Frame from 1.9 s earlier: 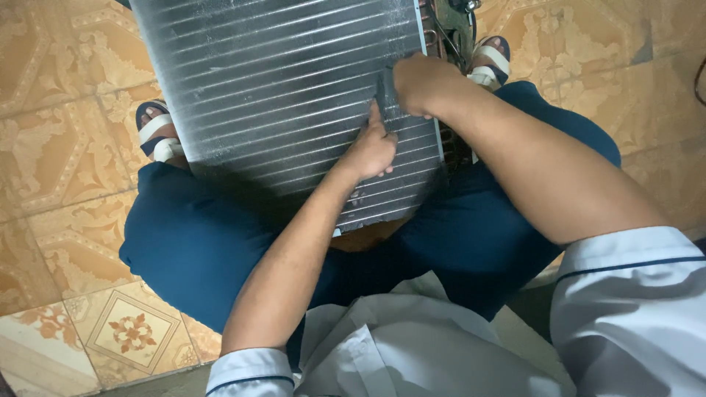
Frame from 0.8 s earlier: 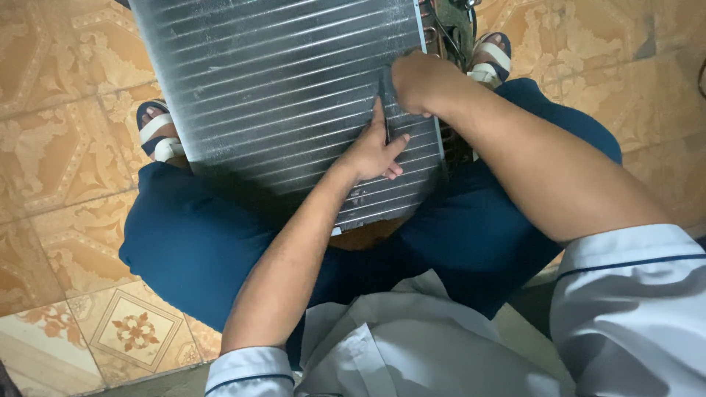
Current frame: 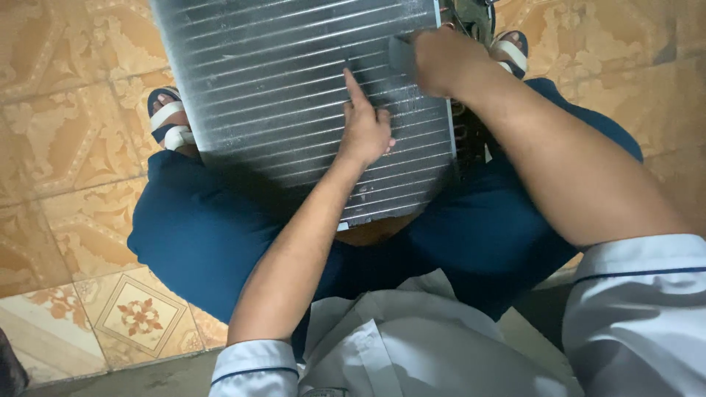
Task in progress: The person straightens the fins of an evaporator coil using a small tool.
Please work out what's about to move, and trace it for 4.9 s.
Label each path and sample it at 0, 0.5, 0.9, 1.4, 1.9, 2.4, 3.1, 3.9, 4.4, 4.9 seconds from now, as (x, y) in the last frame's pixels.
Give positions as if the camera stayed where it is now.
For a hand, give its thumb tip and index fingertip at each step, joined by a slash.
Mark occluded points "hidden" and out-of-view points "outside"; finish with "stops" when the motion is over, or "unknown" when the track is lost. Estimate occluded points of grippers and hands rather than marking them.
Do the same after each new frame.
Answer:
small knife with pointed blade: (350, 73) (364, 84) (373, 91) (380, 101) stops
flat metal scraper: (405, 53) (403, 79) (399, 79) (399, 79) (398, 80) (398, 80) (395, 79) (396, 85) (398, 77) (399, 78)
left hand: (380, 116)/(341, 72) (379, 117)/(351, 80) (382, 120)/(361, 83) (385, 126)/(372, 90) (388, 127)/(382, 98) (391, 129)/(381, 102) (390, 132)/(374, 105) (394, 136)/(378, 110) (390, 131)/(380, 105) (390, 129)/(378, 100)
right hand: (432, 72)/(426, 63) (431, 87)/(430, 87) (425, 87)/(428, 87) (432, 94)/(436, 102) (434, 94)/(434, 100) (428, 90)/(429, 95) (425, 93)/(426, 102) (419, 96)/(421, 108) (433, 91)/(431, 99) (437, 93)/(432, 95)

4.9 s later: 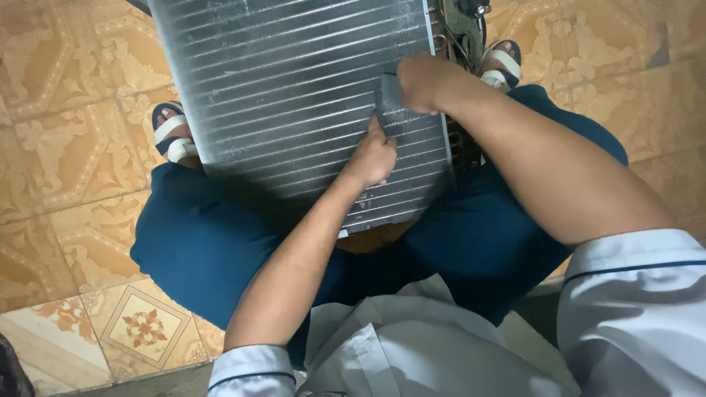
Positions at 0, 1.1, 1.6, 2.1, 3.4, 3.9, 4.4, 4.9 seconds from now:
right hand: (433, 103)/(427, 105) (421, 88)/(420, 93) (430, 103)/(425, 106) (427, 101)/(424, 105) (429, 101)/(430, 108) stops

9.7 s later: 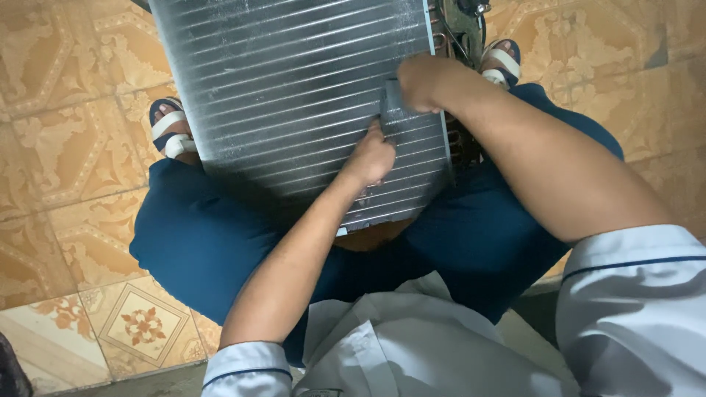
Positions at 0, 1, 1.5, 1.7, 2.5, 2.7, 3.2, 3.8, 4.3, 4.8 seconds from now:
left hand: (387, 143)/(384, 121) (389, 140)/(385, 122) (388, 148)/(386, 138) (387, 153)/(387, 140) (387, 147)/(386, 137) (384, 147)/(387, 142) (385, 141)/(392, 141) (384, 136)/(385, 127) stops

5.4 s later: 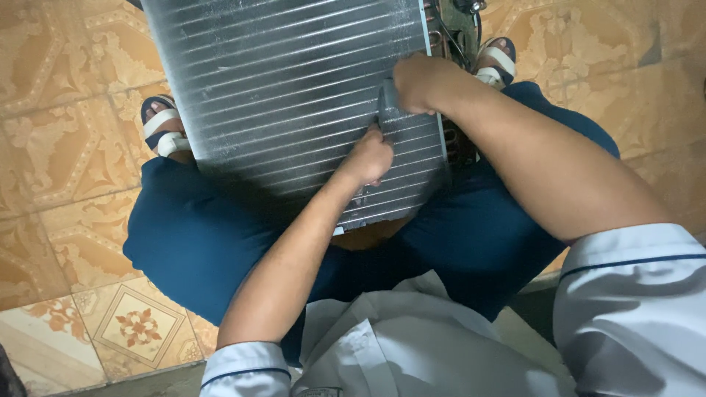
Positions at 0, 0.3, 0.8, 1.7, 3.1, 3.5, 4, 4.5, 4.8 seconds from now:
small knife with pointed blade: (379, 118) (380, 117) (383, 127) (361, 102) (278, 127) (201, 108) (223, 102) (272, 97) (298, 101)
flat metal scraper: (393, 93) (392, 92) (397, 98) (410, 65) (397, 87) (373, 110) (388, 109) (417, 45) (430, 45)
left hand: (383, 141)/(379, 131) (383, 150)/(383, 133) (382, 152)/(387, 148) (364, 145)/(350, 109) (260, 161)/(260, 127) (191, 157)/(193, 138) (212, 143)/(214, 131) (261, 132)/(254, 130) (277, 135)/(285, 128)
right hand: (431, 103)/(425, 106) (431, 102)/(426, 106) (434, 105)/(433, 109) (433, 75)/(432, 78) (419, 83)/(422, 77) (388, 100)/(383, 91) (417, 121)/(412, 105) (444, 69)/(444, 45) (455, 67)/(457, 47)

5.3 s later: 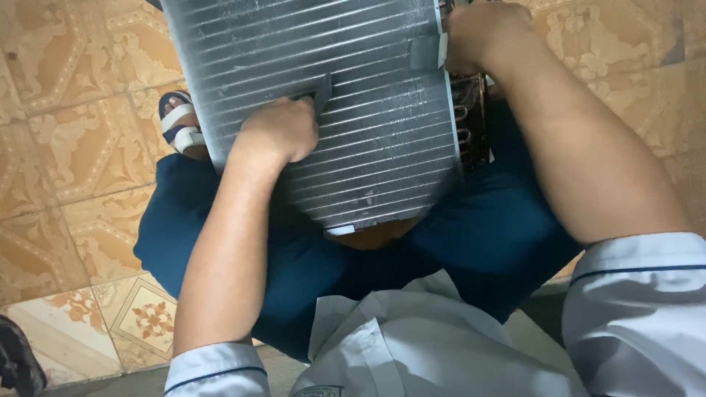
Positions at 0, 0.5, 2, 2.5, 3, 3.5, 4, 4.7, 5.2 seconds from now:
small knife with pointed blade: (321, 97) (372, 77) (400, 79) (403, 79) (405, 82) (405, 87) (403, 85) stops
flat metal scraper: (434, 52) (427, 55) (420, 55) stops
left hand: (293, 133)/(300, 132) (356, 108)/(354, 102) (400, 105)/(387, 90) (404, 107)/(392, 85) (412, 115)/(390, 86) (408, 103)/(400, 93) (403, 103)/(396, 87) (402, 95)/(397, 91) (408, 89)/(399, 92)
right hand: (467, 60)/(466, 48) (456, 64)/(455, 48) (449, 62)/(448, 58) (444, 62)/(448, 58) (455, 67)/(449, 61) (449, 63)/(449, 58) (450, 63)/(449, 57) (457, 67)/(451, 57) (442, 61)/(446, 53)

